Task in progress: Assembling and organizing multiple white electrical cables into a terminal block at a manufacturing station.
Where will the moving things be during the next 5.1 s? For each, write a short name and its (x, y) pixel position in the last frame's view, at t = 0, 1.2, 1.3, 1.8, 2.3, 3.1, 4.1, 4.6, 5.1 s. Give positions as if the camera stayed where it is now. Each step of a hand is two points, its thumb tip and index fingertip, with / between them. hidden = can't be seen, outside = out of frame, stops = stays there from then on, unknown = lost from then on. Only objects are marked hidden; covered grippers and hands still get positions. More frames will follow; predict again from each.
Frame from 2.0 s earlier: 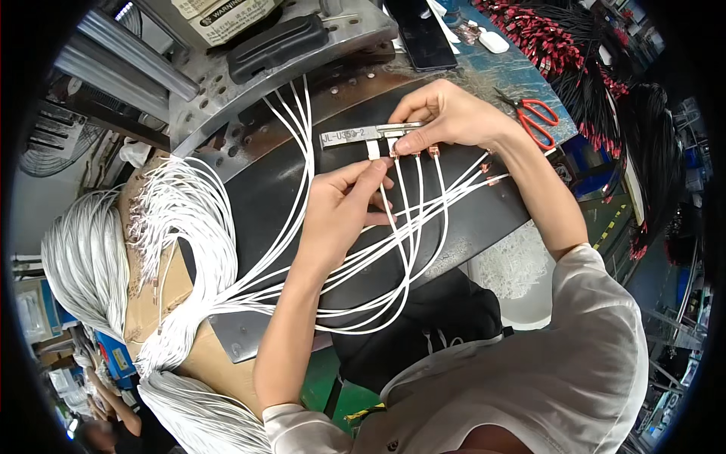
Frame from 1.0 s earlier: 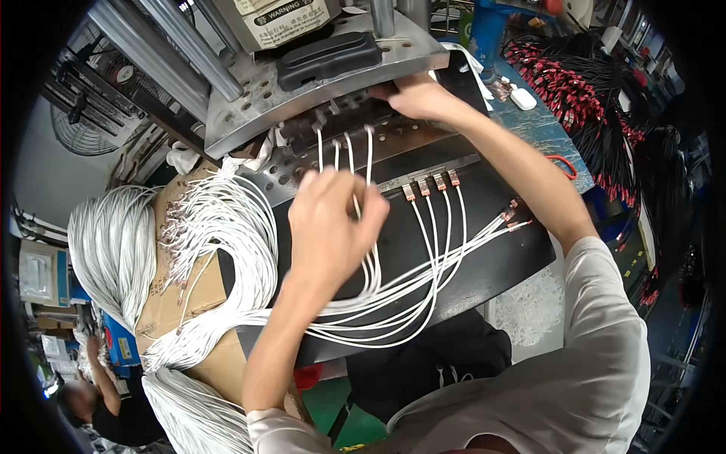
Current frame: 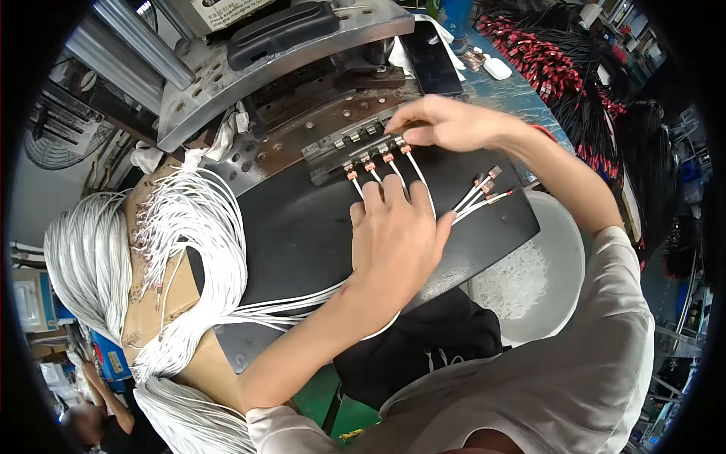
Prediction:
metal connector jig bar: (361, 159) (287, 74) (287, 74) (287, 74) hidden hidden hidden hidden hidden
metal connector jig bar: (344, 138) (344, 138) (344, 138) (344, 138) (344, 138) (344, 138) (366, 135) (377, 133) (350, 133)
set of four white cables: (391, 187) (314, 176) stops
set of four white cables: (463, 208) (463, 208) (463, 208) (463, 208) (463, 208) (428, 239) (395, 262) (404, 258) (404, 258)
left hand: (440, 222)/(415, 207) (397, 405)/(385, 326) (358, 411)/(386, 370) (321, 349)/(309, 343) (315, 350)/(307, 343) (378, 272)/(375, 261) (404, 190)/(412, 192) (403, 197)/(401, 183) (403, 193)/(400, 181)
right hand: (409, 137)/(394, 131) (517, 351)/(464, 353) (485, 350)/(453, 341) (488, 267)/(463, 261) (482, 265)/(454, 260) (489, 214)/(477, 192) (363, 180)/(337, 150) (399, 143)/(405, 129) (386, 138)/(384, 155)

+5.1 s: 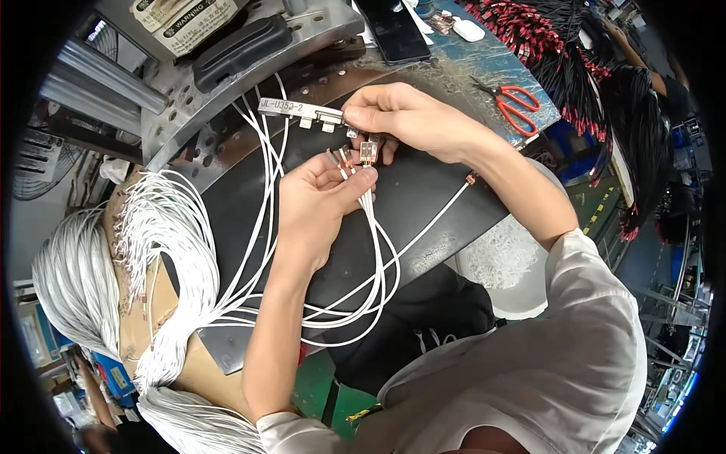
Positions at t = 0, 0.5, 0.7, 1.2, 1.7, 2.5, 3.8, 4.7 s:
metal connector jig bar: hidden hidden hidden hidden hidden hidden (304, 101) (363, 86)
metal connector jig bar: (306, 111) (304, 133) (325, 111) (322, 127) (333, 140) (346, 135) (362, 132) (269, 52)
set of four white cables: (272, 170) (272, 170) (272, 170) (272, 170) (272, 170) (272, 170) (143, 208) hidden
set of four white cables: (379, 238) (378, 239) (375, 240) (381, 239) (390, 237) (393, 208) (397, 214) (286, 87)
left hand: (369, 169)/(365, 156) (361, 167)/(359, 160) (351, 164)/(352, 164) (351, 163)/(352, 167) (358, 175)/(360, 170) (332, 158)/(323, 161) (149, 213)/(117, 205) (324, 95)/(309, 108)
right hand: (344, 112)/(345, 130) (345, 125)/(344, 131) (357, 138)/(351, 124) (359, 151)/(350, 136) (364, 156)/(351, 134) (352, 151)/(347, 125) (329, 88)/(326, 76) (291, 33)/(285, 28)

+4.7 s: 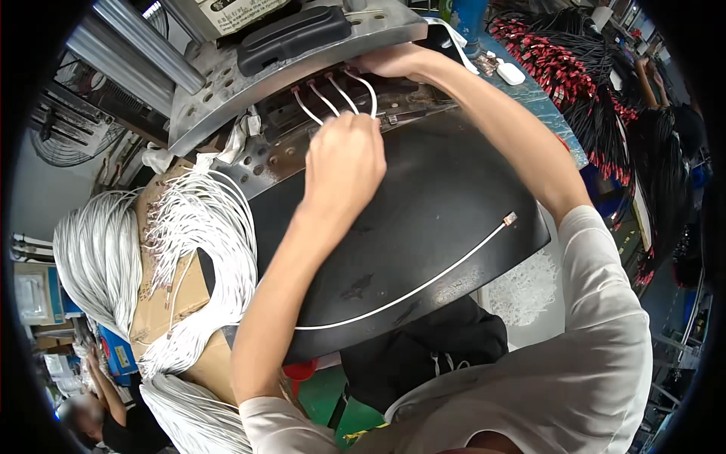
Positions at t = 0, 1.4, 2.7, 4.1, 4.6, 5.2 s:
set of four white cables: (340, 111) (311, 158) stops
large bundle of white cables: hidden hidden (162, 416) hidden hidden (316, 294)
left hand: (379, 125)/(363, 135) (325, 376)/(346, 358) (176, 403)/(163, 416) unknown
right hand: (349, 59)/(343, 53) (478, 309)/(462, 301) (217, 306)/(196, 306) unknown

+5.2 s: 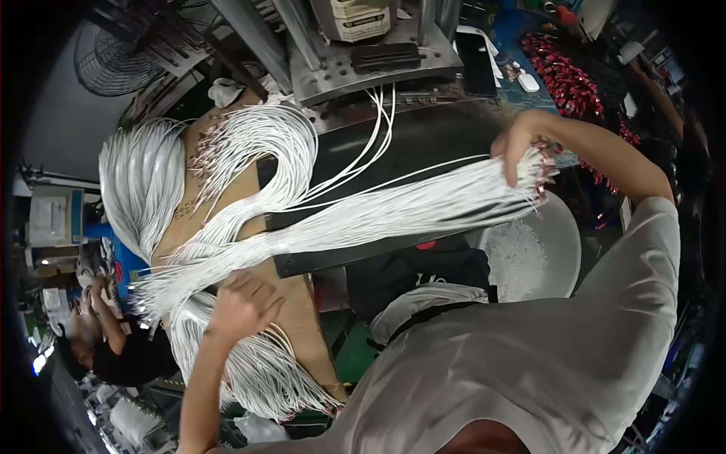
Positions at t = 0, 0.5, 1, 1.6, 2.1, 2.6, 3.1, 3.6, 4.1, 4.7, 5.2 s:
metal connector jig bar: (425, 94) (425, 94) (425, 94) (425, 94) (425, 94) (425, 94) (425, 94) (425, 94) (408, 107) (412, 95) (407, 103)
single white cable: (431, 168) (431, 168) (431, 168) (431, 168) (414, 135) (405, 132) hidden hidden hidden hidden hidden
large bundle of white cables: (352, 221) (365, 177) (404, 189) stops
set of four white cables: hidden hidden hidden hidden hidden hidden (403, 131) (435, 173) (409, 189) (414, 196) (416, 193)
left hand: (268, 310)/(260, 292) (262, 219)/(257, 213) (297, 217)/(281, 215) (386, 154)/(380, 137) (391, 164)/(376, 164) (376, 146)/(370, 141) (385, 144)/(378, 141) (473, 141)/(478, 148) (416, 138)/(422, 137) (432, 150)/(430, 146) (427, 147)/(424, 146)
right hand: (516, 197)/(503, 183) (490, 149)/(484, 149) (382, 241)/(341, 193) (487, 180)/(469, 136) (430, 125)/(427, 119) (422, 118)/(442, 125) (418, 128)/(428, 138) (481, 117)/(470, 114) (418, 113)/(423, 92) (428, 105)/(424, 117) (426, 115)/(422, 121)

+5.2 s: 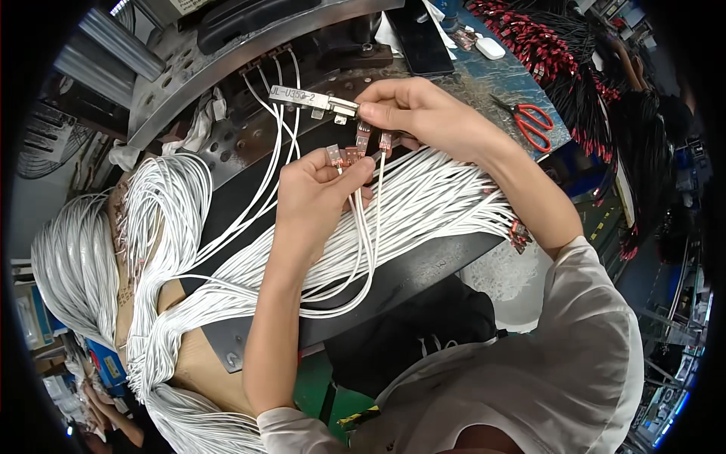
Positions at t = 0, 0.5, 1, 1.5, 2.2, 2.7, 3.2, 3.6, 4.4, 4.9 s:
metal connector jig bar: (320, 102) (318, 128) (330, 134) (346, 136) (346, 136) (346, 136) (305, 80) hidden hidden hidden
metal connector jig bar: (268, 53) (268, 53) (268, 53) (285, 64) (314, 84) (324, 94) stops
set of four white cables: (284, 142) (284, 142) (284, 142) (274, 106) (165, 234) hidden hidden hidden hidden hidden
set of four white cables: (369, 233) (375, 231) (381, 230) (384, 200) (384, 200) (384, 200) (338, 138) (283, 180) (285, 171) (283, 158)
left hand: (371, 162)/(367, 161) (365, 153)/(366, 160) (361, 151)/(366, 170) (306, 128)/(290, 128) (128, 233)/(134, 229) (363, 233)/(338, 203) (396, 157)/(363, 159) (309, 91)/(291, 104) (284, 87)/(259, 96) (333, 358)/(341, 343)
right hand: (358, 114)/(356, 124) (364, 128)/(357, 127) (375, 156)/(363, 132) (338, 85)/(325, 71) (378, 68)/(374, 52) (416, 94)/(411, 86) (338, 74)/(329, 69) outside/(252, 4) (358, 179)/(319, 131) (468, 269)/(451, 266)

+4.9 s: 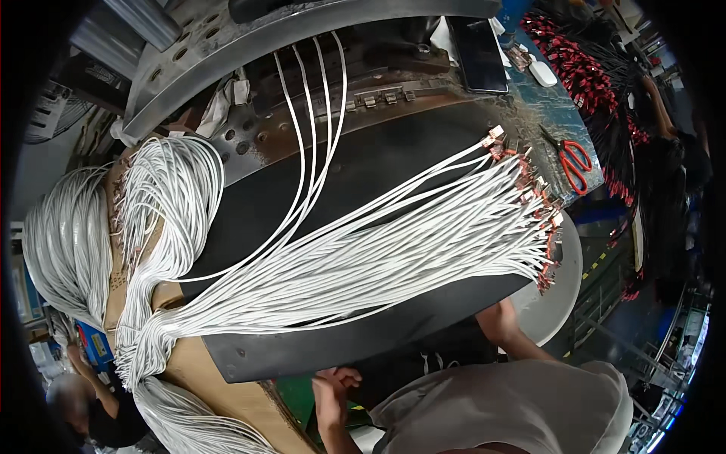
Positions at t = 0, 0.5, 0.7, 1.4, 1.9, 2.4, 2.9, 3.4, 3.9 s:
set of four white cables: (315, 159) (315, 159) (315, 159) (315, 159) (315, 159) (315, 159) (315, 159) (315, 159) (262, 125)
left hand: (335, 370)/(343, 353) (319, 344)/(307, 331) (317, 337)/(308, 323) (313, 281)/(315, 274) (352, 305)/(347, 296) (377, 309)/(371, 301) (381, 328)/(380, 320) (393, 330)/(381, 275) (304, 188)/(293, 162)
right hand: (481, 293)/(463, 286) (488, 283)/(458, 275) (477, 275)/(445, 271) (398, 341)/(395, 329) (424, 340)/(422, 327) (445, 357)/(443, 349) (400, 297)/(398, 288) (357, 315)/(360, 297) (376, 360)/(374, 338)

